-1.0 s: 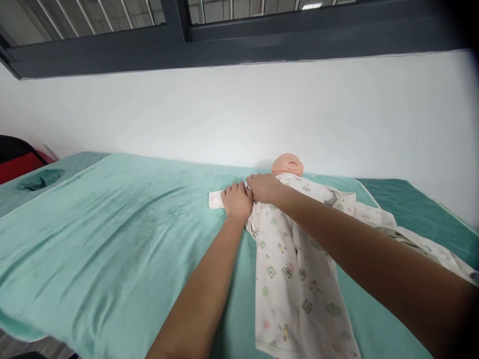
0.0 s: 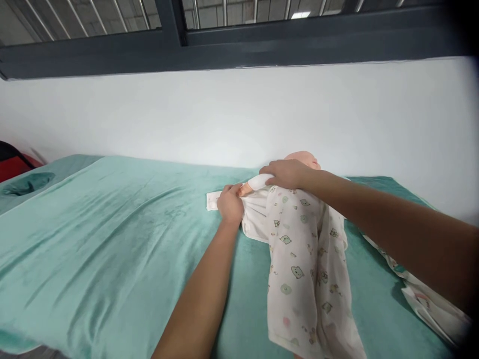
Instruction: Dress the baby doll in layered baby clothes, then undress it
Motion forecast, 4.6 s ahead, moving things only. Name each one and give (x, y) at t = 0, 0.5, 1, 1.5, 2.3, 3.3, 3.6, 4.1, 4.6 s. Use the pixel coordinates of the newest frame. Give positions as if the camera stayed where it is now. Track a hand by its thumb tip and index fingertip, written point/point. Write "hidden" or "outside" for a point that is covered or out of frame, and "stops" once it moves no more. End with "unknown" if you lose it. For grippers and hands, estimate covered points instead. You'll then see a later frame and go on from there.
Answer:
baby doll: (298, 194) (290, 199) (289, 199) (282, 193) (280, 187) (275, 186) (272, 184) (272, 183) (276, 185)
white baby shirt with green and pink print: (256, 217) (253, 221) (250, 218) (250, 218) (325, 228) (325, 221) stops
left hand: (234, 196)/(242, 185) (245, 193)/(245, 182) (241, 192)/(243, 188) (237, 193)/(235, 186) (319, 194)/(322, 192) (319, 201)/(321, 199) (317, 193)/(318, 188) (318, 193)/(320, 189) (316, 194)/(316, 187)
right hand: (267, 181)/(262, 177) (256, 190)/(251, 184) (277, 179)/(273, 177) (322, 201)/(313, 186) (330, 200)/(324, 186) (338, 194)/(334, 190) (345, 195)/(338, 190) (348, 193)/(348, 185) (346, 188)/(338, 181)

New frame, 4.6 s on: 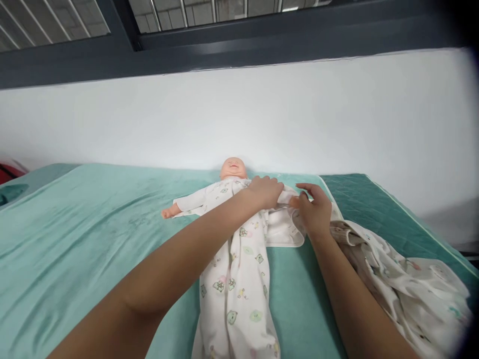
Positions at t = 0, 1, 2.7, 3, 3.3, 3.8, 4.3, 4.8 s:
baby doll: (232, 193) (240, 200) stops
white baby pants with green and pink print: (238, 277) (229, 276) (234, 290) (236, 296) (236, 295) (241, 276) (245, 282) (241, 300)
white baby shirt with green and pink print: (283, 226) (294, 222) stops
left hand: (275, 200)/(277, 192) (221, 197)/(221, 190) (218, 210)/(213, 218) (215, 232)/(211, 238) (214, 236)/(214, 238) (225, 213)/(222, 216) (228, 243)/(221, 239) (227, 240)/(221, 235)
right hand: (302, 194)/(296, 186) (228, 194)/(232, 182) (252, 237)/(262, 233) unknown

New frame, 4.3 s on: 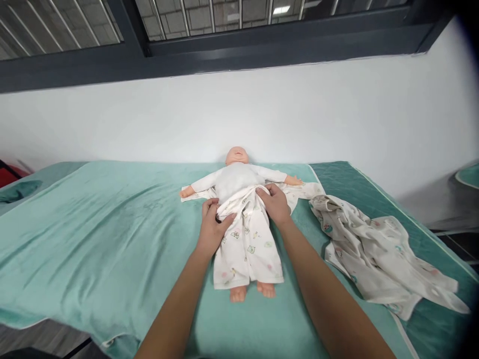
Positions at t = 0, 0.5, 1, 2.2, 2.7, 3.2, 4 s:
white baby pants with green and pink print: (247, 239) (243, 244) (246, 239) (238, 249) (242, 277) outside hidden
left hand: (232, 213)/(226, 212) (231, 212)/(226, 209) (228, 216)/(225, 216) (222, 254)/(216, 260) (215, 326)/(223, 295) outside unknown
right hand: (258, 188)/(261, 193) (258, 225)/(265, 229) (255, 210)/(260, 214) (244, 290)/(247, 255) (247, 328)/(258, 298) unknown

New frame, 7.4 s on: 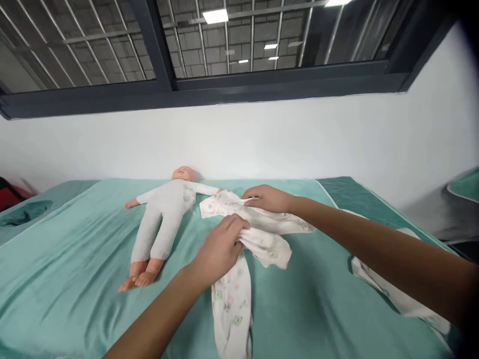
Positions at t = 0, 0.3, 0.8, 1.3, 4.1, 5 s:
white baby pants with green and pink print: (232, 299) (249, 314) (279, 289) outside hidden hidden
white baby shirt with green and pink print: (266, 229) (275, 273) (270, 254) outside hidden hidden
white baby shirt with teal print: (385, 281) (385, 281) (385, 281) (385, 281) (385, 281) (287, 241)
crumpled white baby pants with teal print: (450, 297) (450, 297) (450, 297) (450, 297) (450, 297) (326, 264)
left hand: (238, 238)/(250, 233) (242, 241)/(245, 228) (304, 336)/(273, 256) outside (277, 236)/(278, 230) (273, 226)/(267, 219)
right hand: (246, 203)/(241, 205) (288, 277)/(271, 276) (288, 315)/(263, 279) (264, 317)/(245, 291) (441, 222)/(440, 179) (290, 221)/(278, 208)

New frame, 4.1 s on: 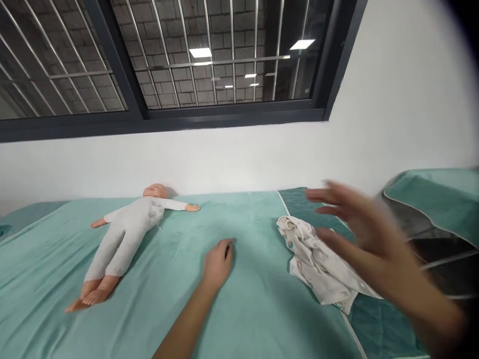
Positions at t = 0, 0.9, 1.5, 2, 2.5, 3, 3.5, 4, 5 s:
white baby shirt with teal print: (314, 257) (223, 249) (223, 253) (222, 247) (224, 252) (224, 252) (231, 254) (234, 255) (237, 254)
crumpled white baby pants with teal print: (335, 281) (245, 265) (249, 259) (257, 239) (280, 249) (263, 256) (298, 258) (335, 260) (310, 236)
left hand: (230, 247)/(233, 241) (219, 237)/(219, 231) (211, 239)/(213, 241) (197, 238)/(200, 236) (208, 240)/(210, 234) (205, 239)/(207, 234) (206, 238)/(208, 234) (182, 242)/(186, 246) (189, 238)/(192, 239)
right hand: (307, 225)/(310, 194) (230, 231)/(220, 221) (226, 242)/(231, 225) (263, 224)/(258, 220) (286, 221)/(285, 218) (262, 272)/(265, 262) unknown

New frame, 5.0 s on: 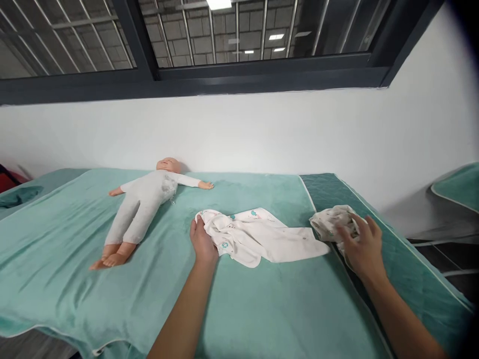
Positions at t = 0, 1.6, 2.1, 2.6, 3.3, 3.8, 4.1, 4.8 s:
white baby shirt with teal print: (256, 237) (257, 235) (263, 234) (227, 231) (256, 206) (249, 220) (259, 220) (253, 237)
crumpled white baby pants with teal print: (337, 225) (355, 243) stops
left hand: (201, 215)/(204, 216) (205, 216)/(208, 219) (218, 217)/(207, 206) (204, 220)/(207, 216) (204, 185)/(203, 184) (206, 180)/(203, 176) (186, 189)/(185, 191) (236, 227)/(241, 220)

